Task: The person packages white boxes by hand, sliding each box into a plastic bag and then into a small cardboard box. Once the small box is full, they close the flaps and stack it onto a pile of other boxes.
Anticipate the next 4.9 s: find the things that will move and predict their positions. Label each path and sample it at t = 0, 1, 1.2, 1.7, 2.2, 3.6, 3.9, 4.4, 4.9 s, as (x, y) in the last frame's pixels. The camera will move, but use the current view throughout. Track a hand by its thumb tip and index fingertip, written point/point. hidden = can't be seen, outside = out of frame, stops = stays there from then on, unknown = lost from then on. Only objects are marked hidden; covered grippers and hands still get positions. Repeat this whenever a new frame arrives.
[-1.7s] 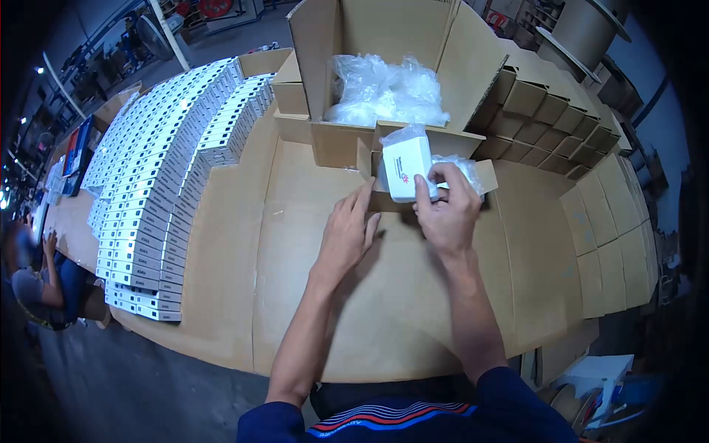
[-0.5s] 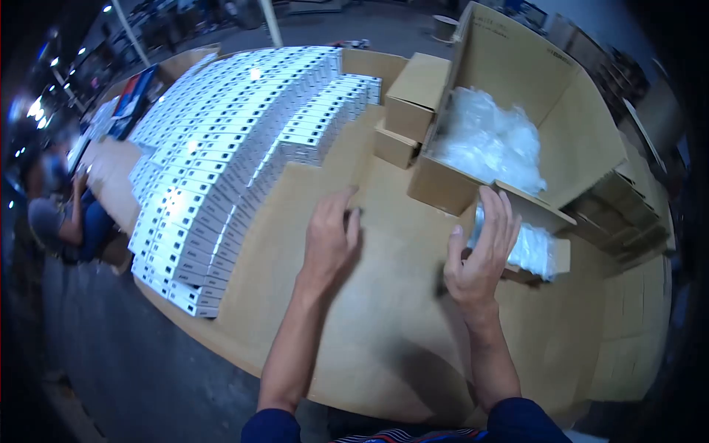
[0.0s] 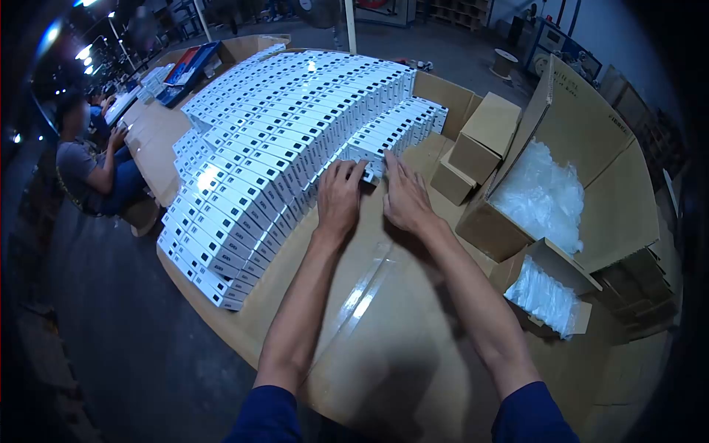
white box with logo: (363, 164) (617, 203) (619, 208) (596, 293) (541, 386) (523, 398) (515, 403) (499, 404) (516, 397)
clear plastic bag: hidden hidden (545, 176) (562, 300) (494, 394) (479, 394) (479, 413) (461, 389) (466, 388)
left hand: (358, 182)/(362, 165) (550, 187)/(524, 176) (545, 170)/(532, 164) (556, 299)/(548, 303) (497, 363)/(492, 343) (478, 399)/(481, 391) (484, 406)/(483, 401) (475, 359)/(468, 337) (468, 401)/(466, 386)
right hand: (392, 194)/(390, 151) (601, 208)/(597, 194) (600, 211)/(600, 195) (569, 312)/(565, 300) (514, 396)/(512, 393) (500, 402)/(490, 401) (488, 410)/(491, 406) (482, 411)/(479, 407) (502, 406)/(500, 392)

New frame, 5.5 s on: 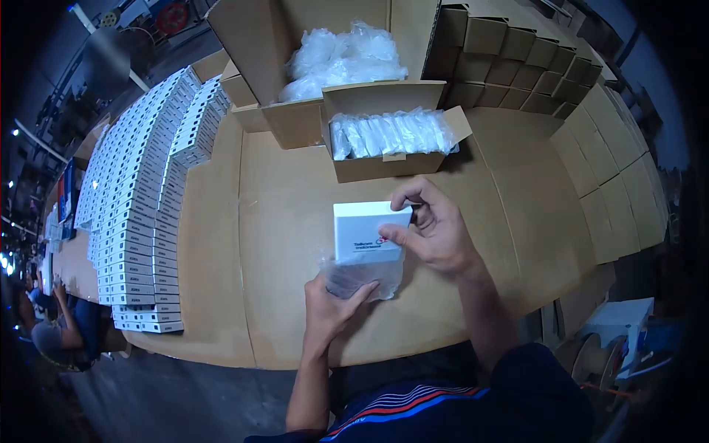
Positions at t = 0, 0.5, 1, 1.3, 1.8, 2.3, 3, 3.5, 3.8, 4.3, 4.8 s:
white box with logo: (369, 233) (359, 251) (357, 247) (368, 261) (360, 258) (357, 256) (368, 265) (377, 220) (348, 119) (346, 126) (345, 131)
clear plastic bag: (363, 275) (364, 277) (360, 268) (365, 263) (356, 259) (353, 254) (365, 267) (372, 220) (346, 114) (345, 121) (344, 125)
left hand: (373, 284)/(356, 266) (327, 265)/(348, 258) (325, 256)/(342, 249) (328, 264)/(336, 235) (346, 258)/(344, 242) (324, 250)/(341, 256) (363, 273)/(353, 247) (364, 239)/(340, 199) (368, 177)/(323, 122) (365, 173)/(325, 127) (361, 173)/(322, 128)
right hand: (382, 235)/(391, 207) (363, 228)/(365, 216) (394, 240)/(388, 237) (406, 243)/(403, 244) (377, 259)/(375, 240) (376, 266)/(367, 250) (382, 273)/(377, 253) (412, 216)/(408, 201) (358, 138)/(360, 104) (349, 141)/(351, 116) (341, 149)/(340, 126)

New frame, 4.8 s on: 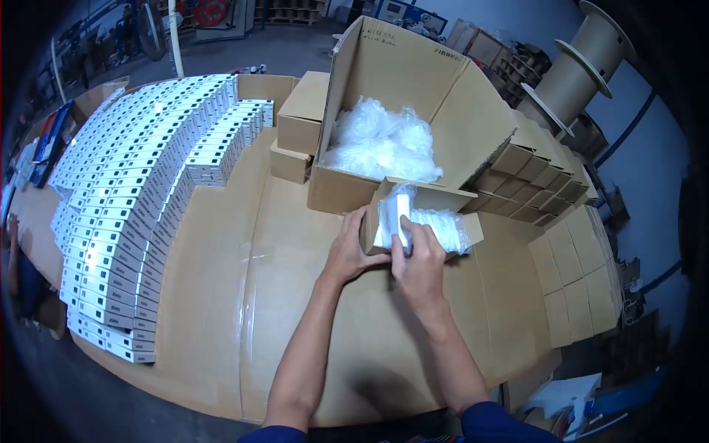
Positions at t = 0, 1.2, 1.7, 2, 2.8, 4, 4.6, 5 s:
white box with logo: (395, 219) (385, 228) (397, 245) hidden hidden hidden hidden hidden
clear plastic bag: (395, 214) (386, 225) (398, 242) hidden hidden hidden hidden hidden
small cardboard box: (423, 226) (424, 228) (434, 247) (438, 281) (435, 280) (436, 287) (438, 286) (433, 283)
left hand: (390, 257)/(366, 206) (396, 257)/(371, 210) (413, 275)/(377, 216) (430, 305)/(390, 251) (430, 295)/(389, 238) (401, 317)/(408, 297) (399, 316)/(418, 295) (409, 315)/(428, 296)
right hand: (397, 238)/(404, 218) (451, 279)/(465, 261) (447, 278)/(459, 232) (444, 313)/(467, 279) (435, 316)/(460, 277) (433, 323)/(440, 317) (470, 311)/(473, 302) (438, 311)/(443, 290)

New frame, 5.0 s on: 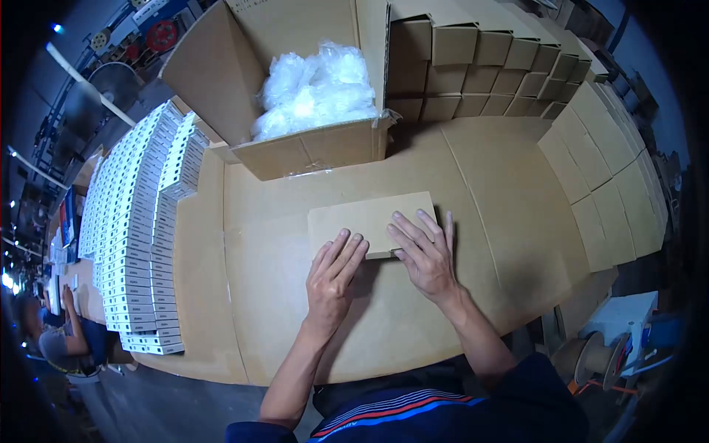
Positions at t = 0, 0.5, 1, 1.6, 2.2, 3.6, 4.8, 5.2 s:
small cardboard box: (371, 226) (373, 225) (372, 226) (373, 225) (449, 197) (553, 171) stops
small cardboard box: (410, 33) (410, 33) (410, 33) (410, 33) (410, 33) (410, 33) (418, 13) (445, 140)
left hand: (352, 267)/(365, 242) (366, 265)/(366, 258) (366, 261)/(363, 261) (374, 260)/(352, 235) (402, 204)/(404, 193) (538, 178)/(534, 155) (446, 44)/(419, 18) (413, 227)/(430, 142)
right hand: (398, 254)/(392, 230) (395, 265)/(396, 260) (390, 260)/(397, 259) (398, 252)/(414, 222) (474, 224)/(511, 197) (565, 220)/(564, 222) (463, 54)/(439, 15) (492, 162)/(465, 37)

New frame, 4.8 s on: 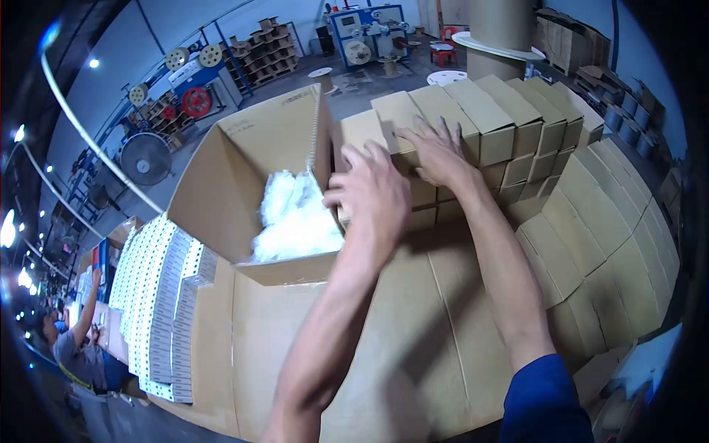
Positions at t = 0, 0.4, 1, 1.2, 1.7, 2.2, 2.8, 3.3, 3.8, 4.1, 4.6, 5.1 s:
small cardboard box: (363, 146) (360, 298) (304, 356) (295, 359) (304, 343) (326, 295) (329, 286) (331, 286) (327, 284) stops
left hand: (390, 179)/(362, 156) (325, 365)/(327, 314) (259, 347)/(254, 338) (249, 356)/(228, 341) (257, 354)/(255, 331) (303, 349)/(287, 333) (296, 322)/(285, 308) (289, 314)/(281, 301) (284, 317)/(284, 304) (248, 331)/(241, 318) (179, 303)/(168, 291) (189, 297)/(180, 281)
right hand: (426, 169)/(399, 129) (410, 311)/(371, 202) (329, 401)/(338, 334) (323, 389)/(331, 341) (345, 358)/(348, 327) (377, 285)/(379, 270) (377, 270)/(376, 256) (393, 278)/(399, 272) (390, 272)/(393, 265) (337, 289)/(344, 271) (181, 311)/(171, 297) (197, 277)/(183, 258)

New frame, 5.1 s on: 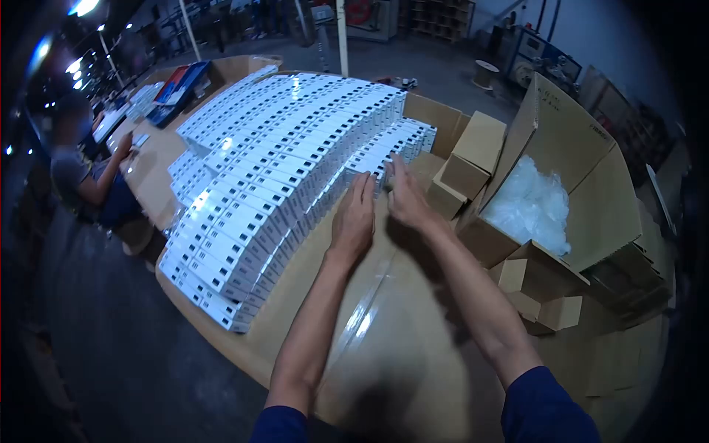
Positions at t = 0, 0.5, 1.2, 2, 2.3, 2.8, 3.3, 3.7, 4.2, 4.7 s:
white box with logo: (366, 177) (379, 195) (617, 210) (596, 253) (557, 345) (560, 362) (549, 370) (549, 373) (541, 377) (532, 379)
clear plastic bag: hidden hidden hidden (569, 254) (528, 329) (521, 373) (522, 389) (515, 390) (508, 384) (505, 384)
left hand: (365, 203)/(370, 177) (367, 211)/(369, 197) (549, 202)/(551, 189) (572, 203)/(567, 202) (513, 331)/(511, 322) (481, 361)/(469, 375) (517, 380)/(524, 375) (508, 379)/(511, 378) (502, 376)/(504, 364) (506, 370)/(496, 366)
right hand: (392, 187)/(392, 152) (402, 197)/(405, 156) (604, 221)/(603, 204) (581, 269)/(577, 263) (541, 355)/(527, 355) (547, 376)/(535, 368) (539, 381)/(529, 373) (536, 381)/(528, 377) (515, 390)/(519, 388) (512, 390)/(512, 391)

